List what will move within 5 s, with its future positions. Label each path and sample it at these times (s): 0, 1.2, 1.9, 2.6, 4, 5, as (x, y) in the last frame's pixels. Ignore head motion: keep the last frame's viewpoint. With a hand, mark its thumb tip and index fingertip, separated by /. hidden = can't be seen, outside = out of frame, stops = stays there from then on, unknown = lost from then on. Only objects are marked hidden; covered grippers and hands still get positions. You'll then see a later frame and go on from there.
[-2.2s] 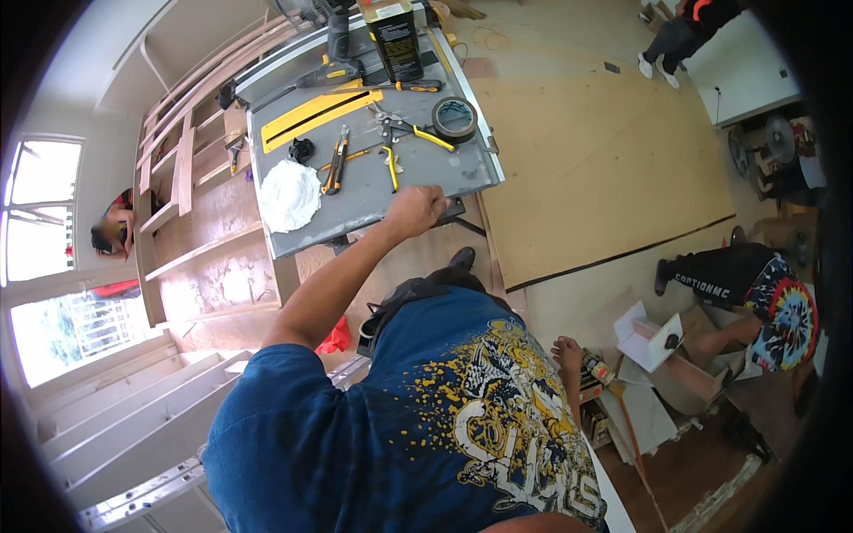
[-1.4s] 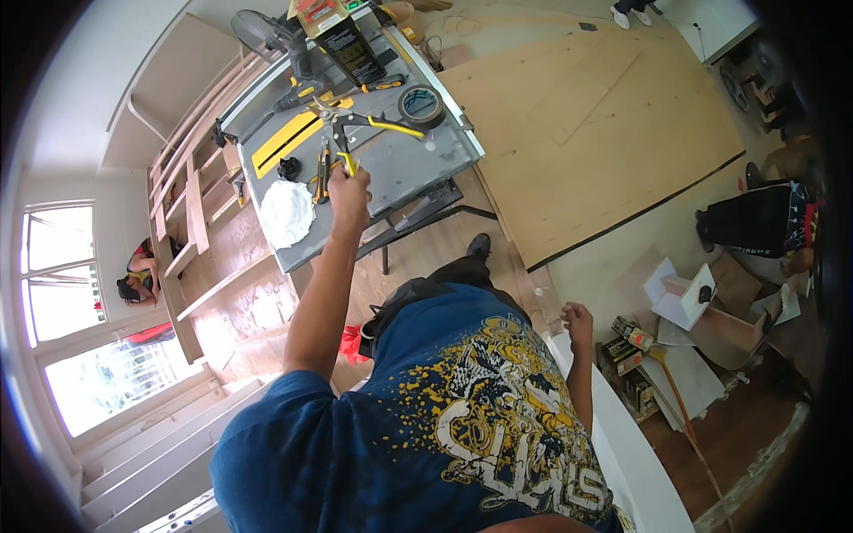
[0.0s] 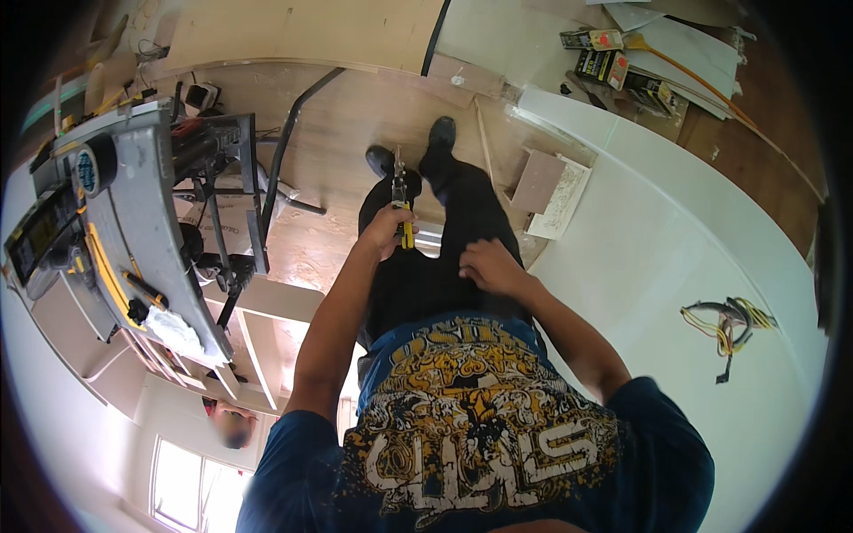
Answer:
yellow-handled tin snips: (400, 195) (408, 106) (405, 99) (404, 104) (417, 99) (417, 99)
large tan laminate sheet with black taped edge: (313, 29) (347, 34) (347, 29) (351, 27) (343, 45) (344, 40)
left hand: (414, 219)/(412, 211) (409, 124)/(406, 126) (408, 118)/(405, 117) (407, 123)/(405, 121) (417, 118)/(410, 105) (420, 118)/(416, 116)
right hand: (463, 275)/(467, 270) (424, 69)/(427, 67) (436, 53)/(436, 53) (431, 66)/(435, 64) stops

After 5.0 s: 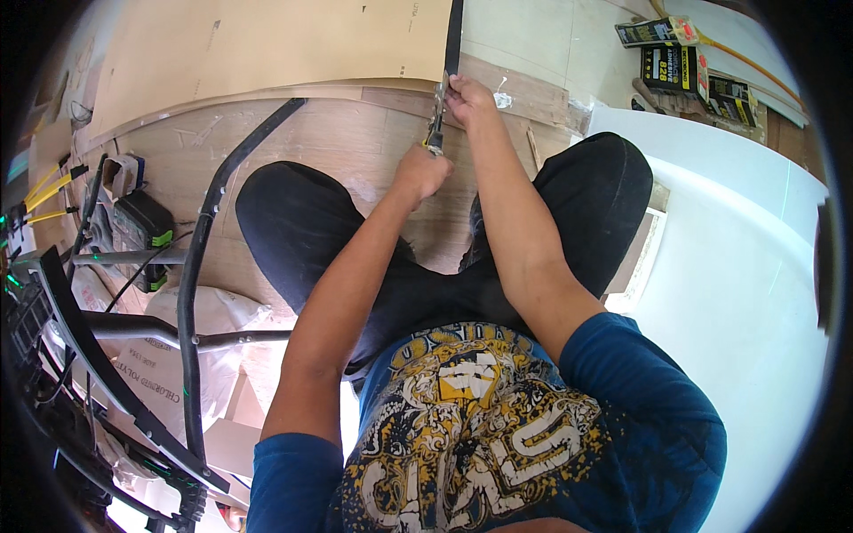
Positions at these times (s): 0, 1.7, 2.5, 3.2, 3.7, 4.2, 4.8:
large tan laminate sheet with black taped edge: (287, 40) (283, 33) (280, 35) (282, 34) (279, 35) outside (285, 12)
left hand: (447, 170)/(436, 167) (442, 163)/(427, 154) (446, 154)/(434, 148) (448, 151)/(441, 155) (445, 148)/(440, 156) (447, 146)/(441, 154) (435, 165)/(425, 154)
right hand: (448, 75)/(448, 71) (447, 77)/(447, 72) (448, 73)/(448, 69) (445, 78)/(446, 75) (444, 80)/(445, 75) outside (445, 66)/(440, 71)

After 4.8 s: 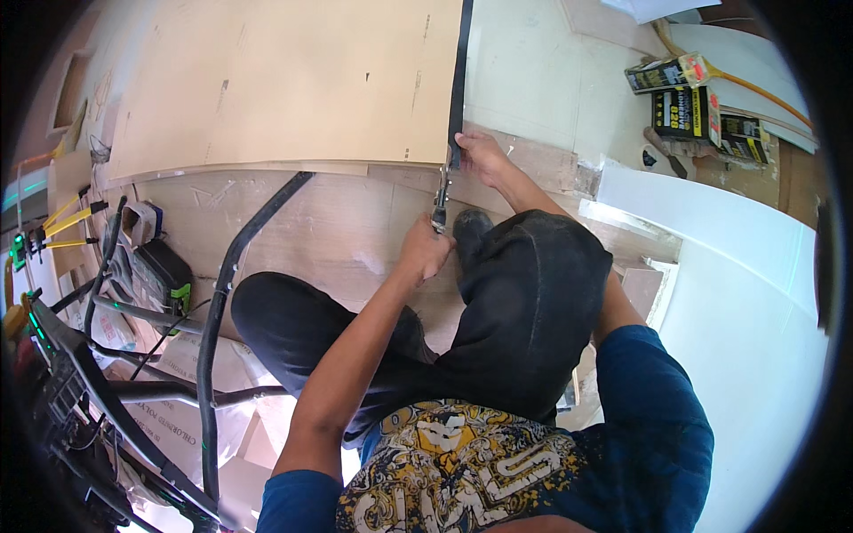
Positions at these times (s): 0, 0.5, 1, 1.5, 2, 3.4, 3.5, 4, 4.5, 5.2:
yellow-handled tin snips: (440, 211) (443, 219) (443, 214) (448, 211) (448, 204) (455, 196) (454, 199) (453, 200) (453, 190) (452, 188)
large tan laminate sheet with black taped edge: (296, 73) (306, 73) (309, 118) (308, 119) (306, 118) (307, 120) (304, 121) (305, 119) stops
left hand: (445, 241)/(435, 229) (447, 248)/(434, 233) (447, 245)/(432, 227) (456, 244)/(439, 227) (457, 236)/(441, 224) (467, 227)/(455, 228) (467, 229)/(452, 227) (464, 229)/(448, 221) (465, 221)/(451, 215) (465, 219)/(451, 214)

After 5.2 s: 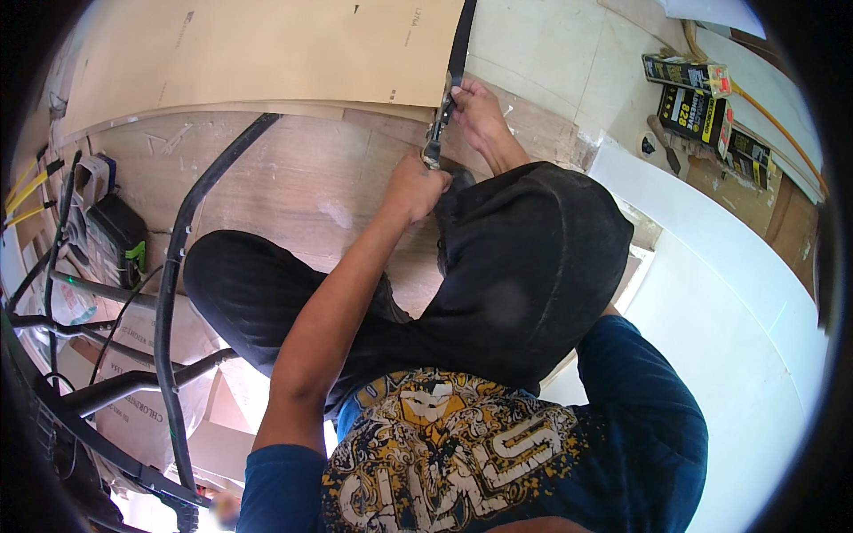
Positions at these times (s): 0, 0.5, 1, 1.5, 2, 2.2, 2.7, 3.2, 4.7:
yellow-handled tin snips: (433, 143) (434, 143) (436, 142) (433, 138) (436, 132) (435, 133) (435, 134) (437, 127) (440, 111)
left hand: (444, 179)/(428, 170) (447, 177)/(431, 169) (442, 177)/(427, 165) (444, 173)/(426, 163) (444, 168)/(427, 158) (445, 167)/(428, 157) (444, 166)/(425, 154) (445, 161)/(430, 151) (446, 144)/(439, 144)
right hand: (451, 88)/(447, 83) (450, 87)/(446, 83) (456, 56)/(453, 54) (453, 58)/(449, 56) stops

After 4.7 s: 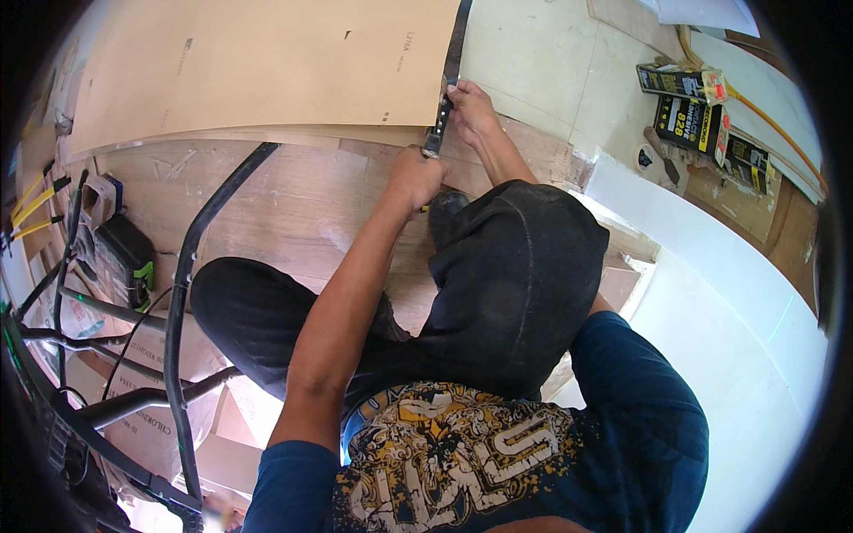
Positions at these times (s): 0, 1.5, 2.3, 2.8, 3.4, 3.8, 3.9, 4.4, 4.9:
yellow-handled tin snips: (435, 137) (430, 146) (437, 140) (438, 136) (440, 124) (441, 116) stops
left hand: (442, 170)/(435, 169) (434, 165)/(414, 161) (449, 164)/(422, 154) (449, 156)/(426, 146) (439, 146)/(428, 128) (443, 140)/(431, 129) (444, 140)/(434, 133) stops
right hand: (447, 86)/(445, 83) (449, 65)/(443, 68) (452, 69)/(445, 71) (453, 67)/(448, 68) (453, 67)/(448, 69) (454, 63)/(448, 65) (454, 63)/(448, 65) (453, 66)/(447, 67) (458, 42)/(450, 43)

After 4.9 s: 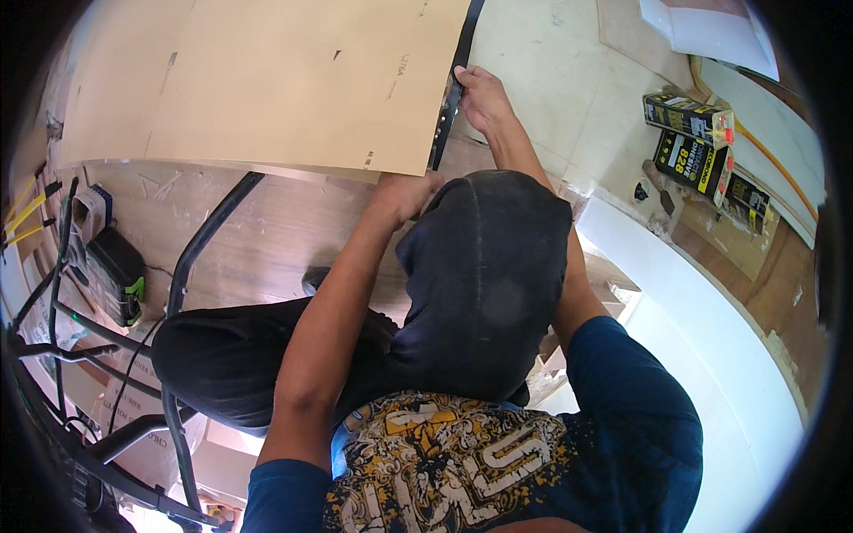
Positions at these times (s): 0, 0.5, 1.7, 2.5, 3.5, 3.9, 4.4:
yellow-handled tin snips: (437, 149) (438, 149) (439, 128) (445, 123) stops
large tan laminate sheet with black taped edge: (260, 76) (260, 75) (259, 66) (262, 64) stops
left hand: (437, 181)/(425, 173) (443, 180)/(426, 169) (439, 175)/(430, 171) (442, 163)/(430, 173) (442, 160)/(436, 170) (447, 157)/(437, 157) (448, 156)/(436, 161)
right hand: (458, 67)/(449, 66) (461, 68)/(457, 66) (457, 69)/(457, 65) (461, 70)/(462, 67) (458, 75)/(456, 72) (473, 47)/(466, 46) (467, 52)/(461, 50)

